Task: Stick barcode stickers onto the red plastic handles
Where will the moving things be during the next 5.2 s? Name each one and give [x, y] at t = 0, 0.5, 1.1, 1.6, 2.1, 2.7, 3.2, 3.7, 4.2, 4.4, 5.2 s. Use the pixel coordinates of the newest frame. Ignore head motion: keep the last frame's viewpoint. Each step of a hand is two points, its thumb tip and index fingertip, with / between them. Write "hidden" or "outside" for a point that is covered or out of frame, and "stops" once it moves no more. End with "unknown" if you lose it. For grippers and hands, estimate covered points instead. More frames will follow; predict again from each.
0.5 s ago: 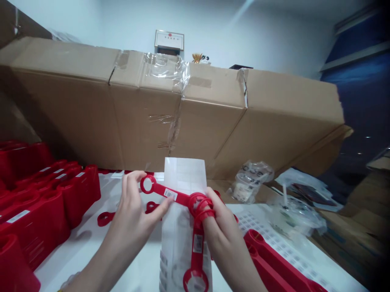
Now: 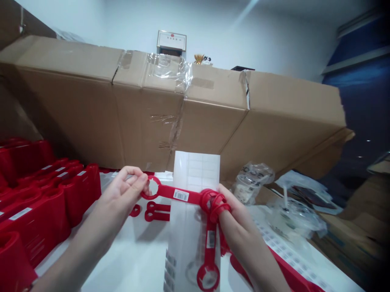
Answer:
bunch of red plastic handles: [206, 213] [210, 224] [219, 220] [220, 217] [219, 213] [214, 226] [212, 224] [209, 234] [210, 236] [210, 236] [208, 227]
white barcode sticker sheet: [193, 225] [193, 225] [198, 223] [199, 216] [205, 224] [193, 229] [192, 227] [184, 230] [184, 233] [184, 233] [186, 225]
barcode sticker: [181, 195] [200, 236] [215, 220] hidden hidden hidden hidden hidden hidden hidden hidden
barcode sticker: hidden hidden hidden hidden [187, 233] [127, 153] [121, 150] [168, 203] [169, 205] [169, 205] [173, 198]
barcode sticker: hidden hidden hidden hidden [192, 245] [142, 165] [133, 159] [153, 259] [147, 262] [148, 262] [150, 173]
left hand: [149, 173]/[143, 182] [153, 183]/[141, 184] [179, 221]/[183, 228] [177, 221]/[175, 227] [182, 232]/[180, 224] [150, 181]/[127, 160] [142, 177]/[120, 161] [168, 201]/[161, 218] [168, 202]/[162, 219] [168, 203]/[162, 220] [154, 179]/[137, 173]
right hand: [207, 194]/[198, 197] [208, 194]/[194, 189] [222, 187]/[220, 193] [227, 187]/[223, 192] [224, 183]/[221, 189] [204, 195]/[196, 193] [208, 195]/[202, 201] [201, 203]/[190, 206] [201, 202]/[189, 207] [199, 204]/[190, 208] [204, 197]/[193, 200]

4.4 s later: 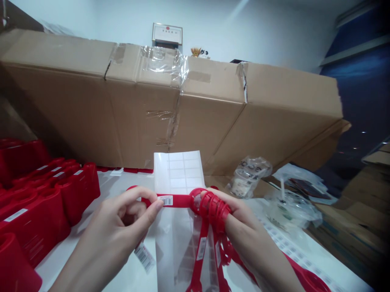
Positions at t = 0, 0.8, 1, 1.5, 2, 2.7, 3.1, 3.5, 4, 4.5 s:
bunch of red plastic handles: [207, 229] [206, 220] [207, 218] [214, 217] [199, 217] [197, 223] [199, 224] [197, 223] [193, 236] [188, 250]
white barcode sticker sheet: [182, 227] [182, 221] [186, 221] [194, 219] [187, 221] [184, 225] [186, 224] [189, 220] [172, 223] [171, 224]
barcode sticker: [166, 200] [170, 193] [171, 191] [182, 202] [174, 216] [169, 228] [169, 229] [168, 224] [171, 247] [165, 248]
barcode sticker: [144, 257] [147, 169] [137, 168] [152, 170] [138, 168] [163, 205] [165, 205] [167, 200] hidden hidden
left hand: [164, 198]/[159, 216] [150, 175]/[133, 169] [141, 169]/[129, 168] [158, 191]/[138, 170] [151, 187]/[129, 166] [161, 198]/[154, 207] [162, 199]/[156, 208] [161, 192]/[147, 181] [176, 214]/[172, 189] [172, 199]/[174, 191]
right hand: [196, 199]/[187, 202] [201, 191]/[190, 194] [202, 191]/[191, 191] [208, 187]/[201, 195] [197, 190]/[196, 202] [192, 198]/[192, 209] [192, 198]/[199, 211] [191, 199]/[193, 208] [184, 203]/[186, 214] [180, 206]/[173, 199]

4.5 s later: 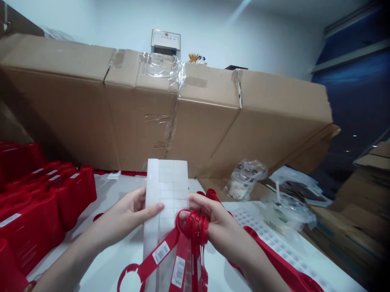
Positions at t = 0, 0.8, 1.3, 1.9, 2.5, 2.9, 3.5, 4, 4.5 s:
bunch of red plastic handles: [184, 253] [175, 247] [206, 219] [205, 223] [179, 234] [179, 225] [171, 211] [164, 202] [172, 205]
white barcode sticker sheet: [166, 227] [166, 207] [147, 218] [151, 259] stops
barcode sticker: [161, 252] [155, 241] [197, 217] hidden hidden hidden hidden hidden hidden
left hand: [168, 202]/[171, 194] [181, 218]/[178, 206] [163, 191]/[160, 188] [185, 237]/[183, 200] [186, 241]/[188, 218] [187, 237]/[189, 218] [165, 232]/[166, 212] [155, 205]/[153, 197] [158, 211]/[153, 200]
right hand: [176, 210]/[170, 203] [171, 213]/[170, 195] [214, 196]/[204, 183] [198, 192]/[190, 186] [178, 199]/[172, 193] [181, 200]/[177, 200] [197, 199]/[192, 202] [192, 185]/[198, 194] [201, 182]/[212, 210]

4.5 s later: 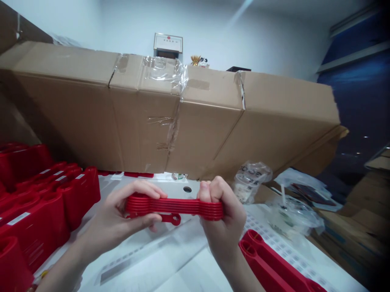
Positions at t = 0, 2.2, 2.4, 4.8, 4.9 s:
bunch of red plastic handles: [175, 207] [116, 211] [116, 211] [119, 215] [119, 215]
left hand: [161, 212]/[156, 201] [96, 166]/[88, 170] [96, 166]/[88, 170] [169, 224]/[169, 216] [168, 225]/[167, 220]
right hand: [204, 184]/[215, 212] [116, 213]/[118, 210] [117, 213]/[119, 210] unknown

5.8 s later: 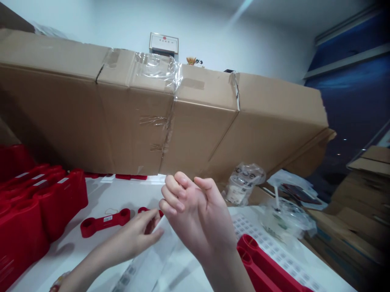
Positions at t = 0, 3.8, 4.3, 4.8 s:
white barcode sticker sheet: [155, 264] [202, 163] [188, 185] [179, 187]
red plastic double-ring handle: hidden [157, 226] [152, 235] [137, 265]
right hand: [193, 174]/[191, 188] [185, 174]/[189, 167] [181, 198]/[180, 184] [182, 266]/[170, 215]

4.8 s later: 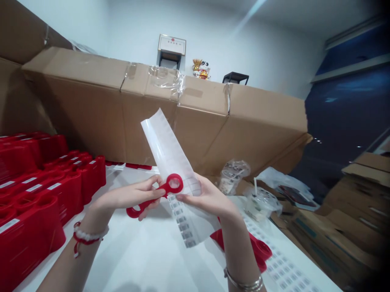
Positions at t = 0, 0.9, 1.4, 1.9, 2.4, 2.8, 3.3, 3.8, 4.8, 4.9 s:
white barcode sticker sheet: [180, 178] [201, 157] [199, 157] [193, 154] [191, 163] [190, 164] stops
red plastic double-ring handle: [155, 196] [174, 166] [174, 166] [172, 167] [170, 169] stops
barcode sticker: hidden hidden hidden hidden [167, 195] [165, 197] [160, 200] stops
left hand: [168, 189]/[163, 194] [175, 181]/[174, 178] [172, 177]/[172, 178] [169, 176]/[173, 178] [168, 168]/[166, 175] [169, 168]/[167, 176] [165, 165]/[164, 173] [168, 168]/[166, 174] stops
right hand: [177, 192]/[172, 176] [193, 161]/[191, 174] [192, 161]/[190, 174] [185, 165]/[188, 179] [187, 162]/[185, 174] [188, 163]/[186, 177] [189, 163]/[185, 175] [189, 164]/[188, 181] [188, 165]/[185, 180] [187, 166]/[185, 181]

